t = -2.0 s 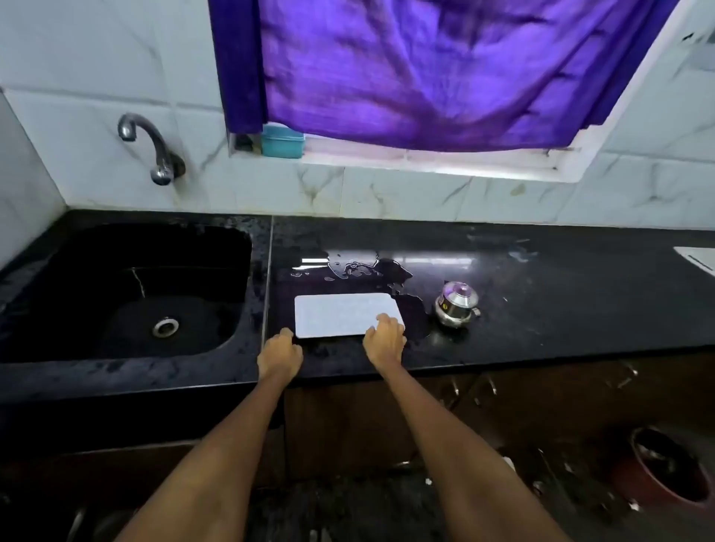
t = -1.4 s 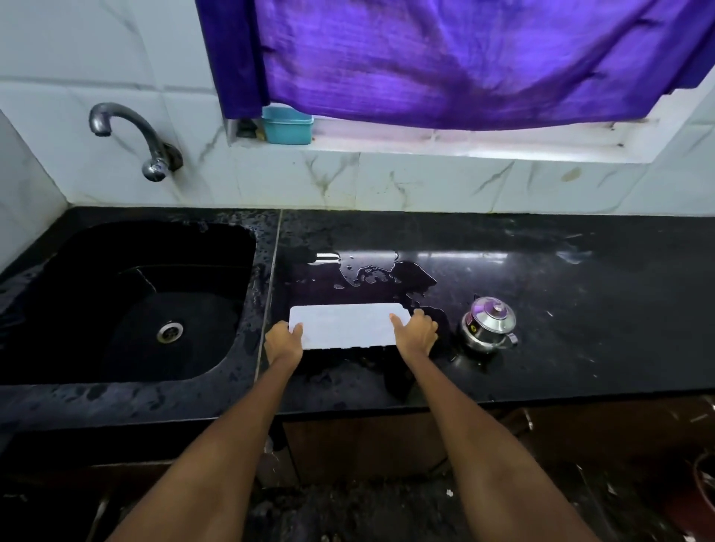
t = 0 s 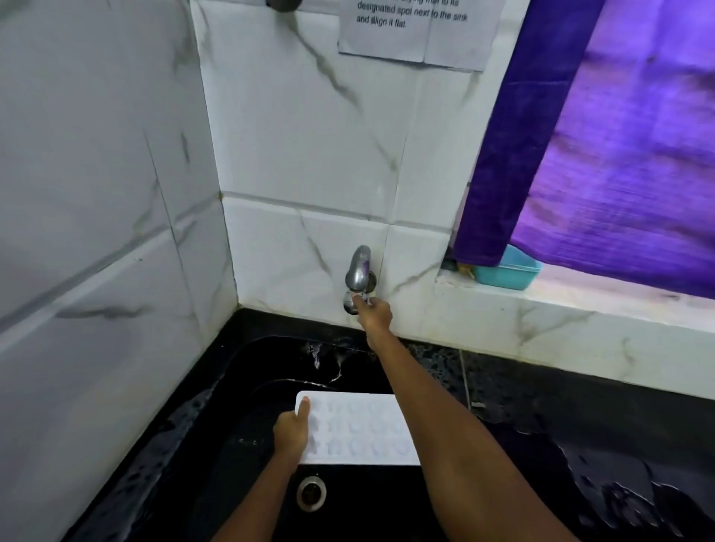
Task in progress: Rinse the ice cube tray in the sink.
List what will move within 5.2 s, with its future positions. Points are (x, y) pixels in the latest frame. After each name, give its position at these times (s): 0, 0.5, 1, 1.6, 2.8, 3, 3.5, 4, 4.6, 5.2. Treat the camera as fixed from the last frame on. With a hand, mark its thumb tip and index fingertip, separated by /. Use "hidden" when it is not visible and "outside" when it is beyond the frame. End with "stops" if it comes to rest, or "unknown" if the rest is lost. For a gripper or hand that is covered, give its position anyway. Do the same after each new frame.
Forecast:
white ice cube tray: (362, 428) (364, 409) (370, 409) (389, 379) (400, 375) (402, 377) (380, 374) (377, 371) (357, 358) (361, 362)
left hand: (305, 399)/(304, 431) (313, 384)/(311, 411) (318, 383)/(323, 412) (322, 357)/(327, 377) (332, 342)/(344, 363) (328, 344)/(338, 363) (325, 338)/(327, 365) (316, 342)/(319, 366) (298, 339)/(301, 364) (300, 341)/(304, 365)
right hand: (352, 295)/(358, 305) (346, 296)/(351, 299) (353, 323)/(349, 330) (363, 346)/(353, 347) (341, 361)/(348, 344) (348, 363)/(351, 346) (340, 354)/(352, 347) (330, 357)/(344, 345) (336, 353)/(348, 338) (329, 356)/(347, 341)

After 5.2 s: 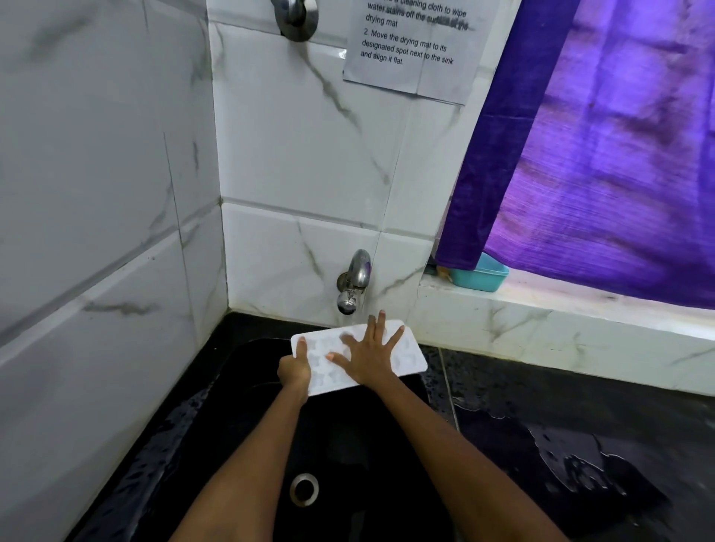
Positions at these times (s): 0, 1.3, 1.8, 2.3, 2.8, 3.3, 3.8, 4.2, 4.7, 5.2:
white ice cube tray: (357, 356) (336, 358) (335, 363) (324, 366) (320, 371) (324, 370) (320, 365) (310, 367) (310, 383) (330, 397)
left hand: (301, 338)/(302, 362) (281, 339)/(281, 362) (277, 345)/(277, 366) (266, 350)/(265, 374) (261, 348)/(271, 375) (265, 349)/(269, 372) (262, 344)/(266, 367) (251, 354)/(256, 375) (258, 365)/(263, 385) (286, 405)/(284, 401)
right hand: (329, 351)/(343, 338) (325, 351)/(338, 338) (325, 359)/(337, 342) (345, 347)/(357, 329) (331, 362)/(342, 346) (336, 353)/(348, 344) (338, 353)/(347, 336) (337, 352)/(351, 336) (365, 379)/(375, 355) (385, 396)/(390, 390)

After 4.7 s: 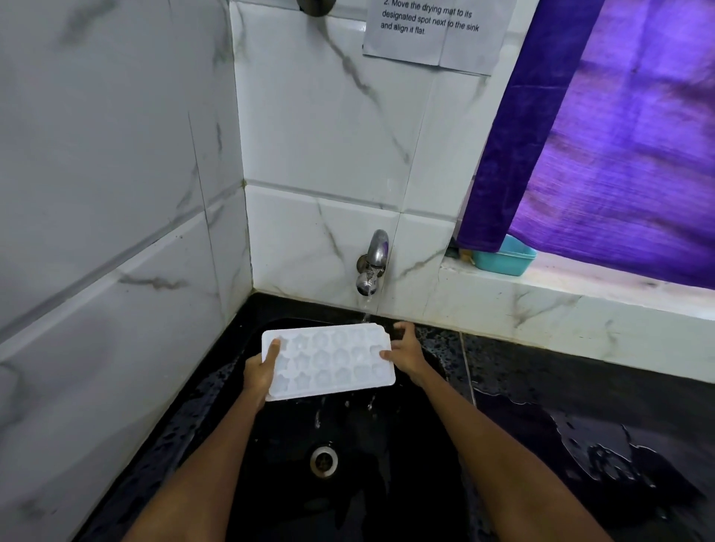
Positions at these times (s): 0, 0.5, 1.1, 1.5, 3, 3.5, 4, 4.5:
white ice cube tray: (328, 360) (348, 375) (320, 350) (324, 351) (331, 349) (339, 350) (333, 347) (339, 344)
left hand: (279, 341)/(284, 360) (305, 380)/(304, 376) (279, 342)/(285, 357) (279, 345)/(292, 360) (284, 337)/(288, 362) (292, 332)/(294, 359) (286, 333)/(290, 359) (293, 333)/(298, 359)
right hand: (382, 358)/(393, 335) (403, 376)/(407, 370) (373, 327)/(361, 327) (364, 336)/(366, 323) (357, 332)/(373, 323) (358, 345)/(369, 332) (352, 339)/(363, 329) (349, 345)/(367, 326)

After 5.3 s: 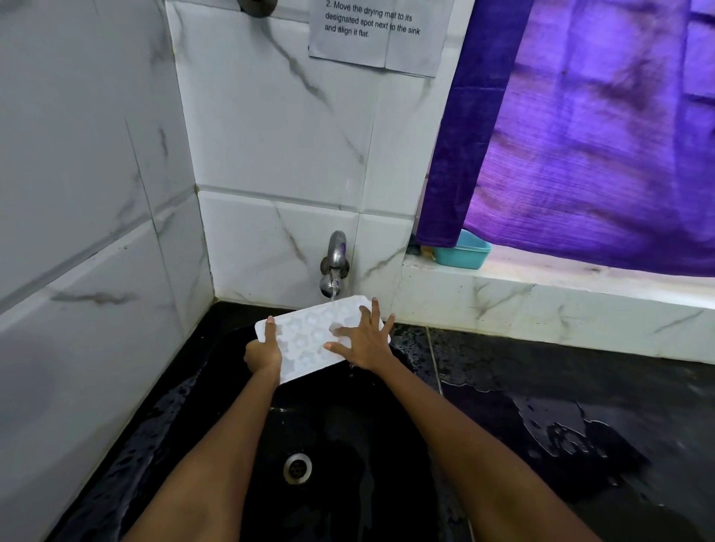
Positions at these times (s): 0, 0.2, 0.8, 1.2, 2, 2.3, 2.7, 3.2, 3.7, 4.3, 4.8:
white ice cube tray: (321, 336) (321, 331) (317, 336) (323, 332) (339, 324) (338, 323) (337, 328) (353, 318) (352, 314) (369, 304) (351, 325)
left hand: (271, 317)/(272, 346) (268, 316)/(272, 343) (265, 319)/(267, 346) (272, 317)/(274, 345) (288, 300)/(288, 325) (285, 303)/(285, 327) (286, 309)/(287, 332) (302, 295)/(302, 317) (301, 293)/(302, 314) (312, 290)/(325, 309) (295, 304)/(306, 326)
right hand: (325, 342)/(335, 330) (319, 344)/(330, 323) (318, 346)/(329, 328) (327, 333)/(340, 318) (323, 334)/(336, 318) (321, 335)/(334, 319) (320, 340)/(335, 324) (330, 327)/(332, 320) (323, 324)/(329, 316) (327, 326)/(332, 311) (322, 347)/(314, 332)

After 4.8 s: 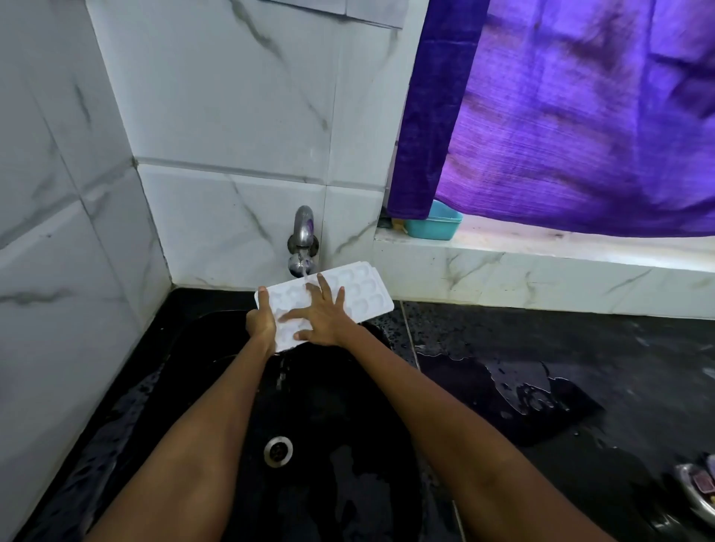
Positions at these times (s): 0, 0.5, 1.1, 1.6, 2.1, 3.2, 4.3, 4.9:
white ice cube tray: (324, 305) (251, 359) (249, 372) (271, 372) (278, 371) (284, 359) (296, 347) (282, 346)
left hand: (262, 288)/(276, 310) (256, 353)/(230, 359) (227, 390)/(237, 397) (252, 343)/(248, 363) (253, 342)/(252, 365) (254, 332)/(257, 357) (267, 321)/(269, 345) (250, 323)/(257, 347)
right hand: (294, 331)/(285, 316) (319, 368)/(325, 358) (261, 371)/(274, 361) (287, 361)/(304, 345) (284, 332)/(292, 320) (278, 332)/(293, 303) (290, 320)/(311, 308) (280, 341)/(293, 328)

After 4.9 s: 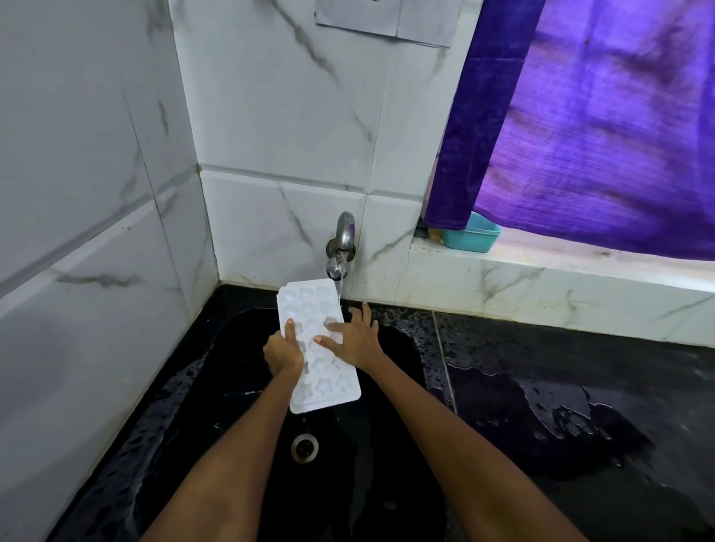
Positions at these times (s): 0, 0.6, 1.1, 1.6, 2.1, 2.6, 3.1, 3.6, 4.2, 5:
white ice cube tray: (317, 344) (321, 348) (323, 342) (319, 332) (315, 320) (320, 322) (306, 317) (296, 316) (300, 313) (288, 314)
left hand: (289, 319)/(294, 343) (292, 322)/(297, 344) (291, 318)/(298, 339) (288, 319)/(294, 335) (284, 311)/(288, 326) (291, 315)/(293, 329) (279, 316)/(284, 330) (268, 314)/(273, 328) (272, 313)/(276, 325) (257, 320)/(264, 328)
right hand: (316, 338)/(328, 327) (320, 336)/(334, 326) (321, 332)/(334, 320) (320, 341)/(336, 324) (318, 326)/(332, 311) (324, 340)/(334, 313) (326, 335)/(338, 321) (322, 335)/(329, 317) (324, 331)/(331, 315) (338, 327)/(341, 327)

